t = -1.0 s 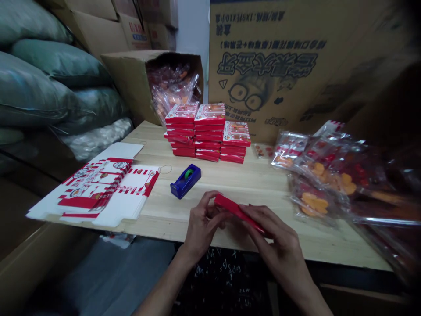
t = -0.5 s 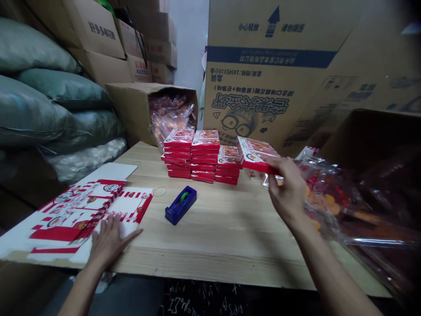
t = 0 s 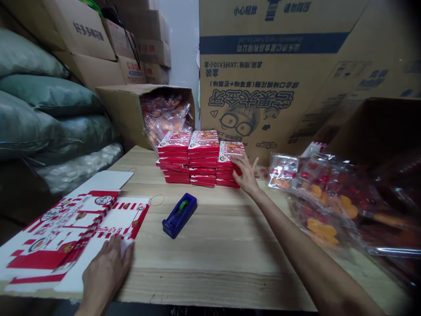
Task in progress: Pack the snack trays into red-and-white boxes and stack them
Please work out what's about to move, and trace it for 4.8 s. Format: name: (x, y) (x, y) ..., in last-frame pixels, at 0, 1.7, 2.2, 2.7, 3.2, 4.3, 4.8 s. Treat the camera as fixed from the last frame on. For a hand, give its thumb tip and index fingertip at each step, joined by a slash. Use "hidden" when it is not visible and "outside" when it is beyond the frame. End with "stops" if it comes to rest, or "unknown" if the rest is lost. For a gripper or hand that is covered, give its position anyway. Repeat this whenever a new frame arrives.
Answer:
red-and-white snack box: (120, 228) (198, 291) outside outside outside outside outside
left hand: (129, 243)/(119, 241) (163, 298)/(171, 280) (211, 291)/(208, 268) (211, 297)/(201, 266) outside (207, 297)/(193, 264) (204, 294)/(203, 290)
right hand: (235, 172)/(229, 163) (237, 300)/(223, 268) outside/(233, 301) outside/(246, 303) outside/(251, 311) outside/(246, 288) outside/(248, 289)

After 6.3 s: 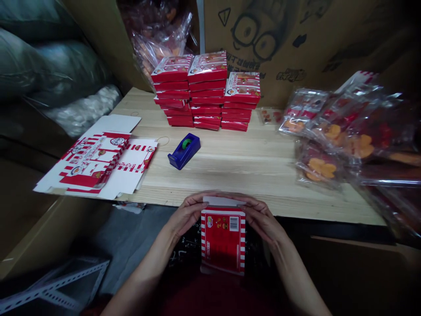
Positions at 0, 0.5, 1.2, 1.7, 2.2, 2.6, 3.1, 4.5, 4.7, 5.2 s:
red-and-white snack box: (223, 239) (225, 238) (226, 238) (226, 237) (228, 250) (231, 236) (231, 238) (247, 200) (242, 199) (221, 183)
left hand: (210, 204)/(215, 193) (211, 206)/(216, 206) (217, 201)/(223, 200) (213, 209)/(224, 203) (212, 229)/(221, 217) (184, 167)/(179, 156) (175, 150)/(174, 155) (237, 186)/(229, 162) (224, 184)/(227, 181) (191, 153)/(181, 137)
right hand: (240, 206)/(236, 197) (246, 211)/(239, 211) (237, 205)/(227, 198) (238, 208)/(227, 201) (238, 229)/(228, 218) (247, 213)/(241, 206) (252, 216)/(246, 207) (285, 200)/(286, 184) (282, 189)/(284, 163) (255, 174)/(250, 168)

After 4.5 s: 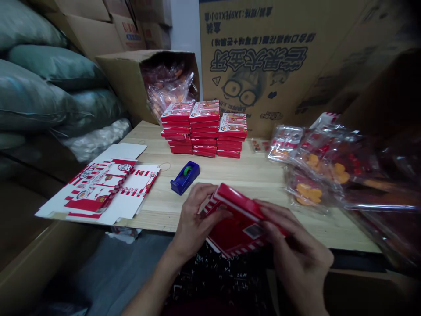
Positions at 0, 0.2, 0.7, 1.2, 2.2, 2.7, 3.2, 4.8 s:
red-and-white snack box: (236, 221) (234, 221) (218, 207) (218, 205) (220, 205) (223, 211) (225, 212) (218, 206)
clear-wrapped snack tray: (307, 188) (307, 188) (307, 188) (310, 182) (156, 208) (155, 222) (167, 220) hidden
blue tape dispenser: (185, 177) (185, 177) (187, 172) (179, 171) stops
left hand: (229, 209)/(221, 188) (218, 208)/(222, 205) (191, 179)/(183, 165) (183, 177)/(174, 159) (140, 222)/(138, 215) (149, 233)/(145, 223) (156, 226)/(161, 221) unknown
right hand: (266, 221)/(263, 207) (266, 211)/(266, 189) (249, 199)/(244, 192) (292, 191)/(298, 179) (229, 239)/(214, 196) (218, 235)/(204, 193) (217, 236)/(204, 194) (201, 224)/(195, 183)

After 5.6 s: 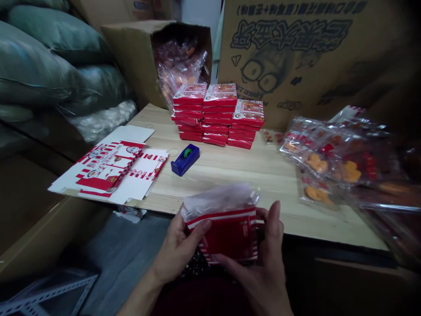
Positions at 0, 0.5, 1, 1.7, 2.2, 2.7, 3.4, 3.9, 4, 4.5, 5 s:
red-and-white snack box: (225, 230) (222, 249) (222, 254) (219, 247) (223, 261) stops
clear-wrapped snack tray: (222, 204) (223, 230) (223, 234) (220, 229) (225, 234) hidden hidden hidden hidden hidden hidden
left hand: (210, 221)/(208, 198) (208, 223)/(215, 220) (207, 226)/(213, 225) (209, 220)/(211, 221) (211, 232)/(219, 226) (210, 233)/(218, 226) (220, 232)/(228, 224) (220, 224)/(228, 221) (219, 223)/(227, 222) (213, 243)/(224, 224) (213, 219)/(220, 210)
right hand: (222, 239)/(271, 201) (243, 228)/(233, 223) (238, 232)/(234, 224) (239, 227)/(232, 219) (244, 235)/(238, 231) (245, 243)/(234, 235) (236, 235)/(230, 228) (232, 226)/(228, 223) (231, 226)/(226, 223) (238, 243)/(228, 225) (231, 233)/(224, 226)

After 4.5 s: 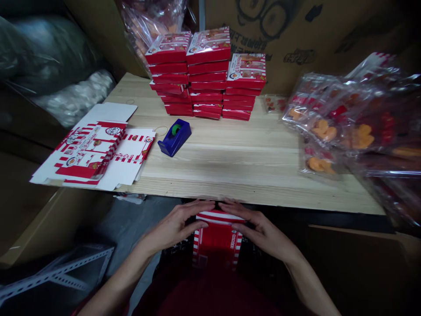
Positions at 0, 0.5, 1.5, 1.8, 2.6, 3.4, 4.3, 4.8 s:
red-and-white snack box: (217, 240) (217, 238) (215, 237) (241, 171) (228, 163) (278, 37) (243, 61) (247, 61)
red-and-white snack box: (92, 151) (92, 151) (92, 151) (92, 151) (92, 151) (92, 151) (89, 151) (144, 138)
left hand: (207, 224)/(218, 205) (205, 201)/(213, 191) (161, 149)/(160, 155) (171, 155)/(173, 155) (228, 157)/(215, 138) (115, 136)/(87, 128) (108, 157)/(103, 154) (117, 161)/(126, 153)
right hand: (232, 223)/(222, 206) (225, 213)/(218, 207) (229, 215)/(221, 210) (281, 181)/(277, 166) (243, 172)/(230, 154) (288, 58)/(275, 44) (251, 80)/(247, 72) (220, 145)/(215, 127)

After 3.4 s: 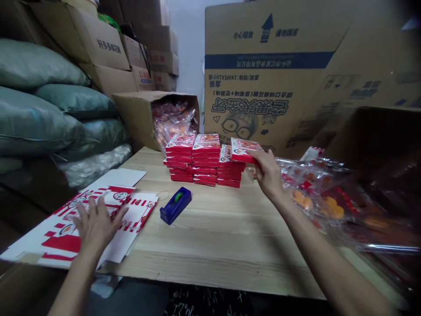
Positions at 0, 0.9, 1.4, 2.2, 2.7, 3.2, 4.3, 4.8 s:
red-and-white snack box: (247, 150) (230, 152) stops
red-and-white snack box: (89, 219) (92, 217) (153, 207) (234, 301) (236, 304) (231, 313) outside outside
left hand: (128, 205)/(107, 197) (111, 224)/(107, 220) (132, 235)/(136, 224) (208, 277)/(199, 251) outside/(230, 300) outside (206, 266)/(209, 267) (209, 276)/(209, 288)
right hand: (256, 161)/(246, 154) (237, 163)/(233, 158) (219, 219)/(214, 201) (239, 297)/(234, 283) (235, 312)/(230, 294) outside/(240, 283) (249, 278)/(246, 266) (246, 282)/(246, 290)

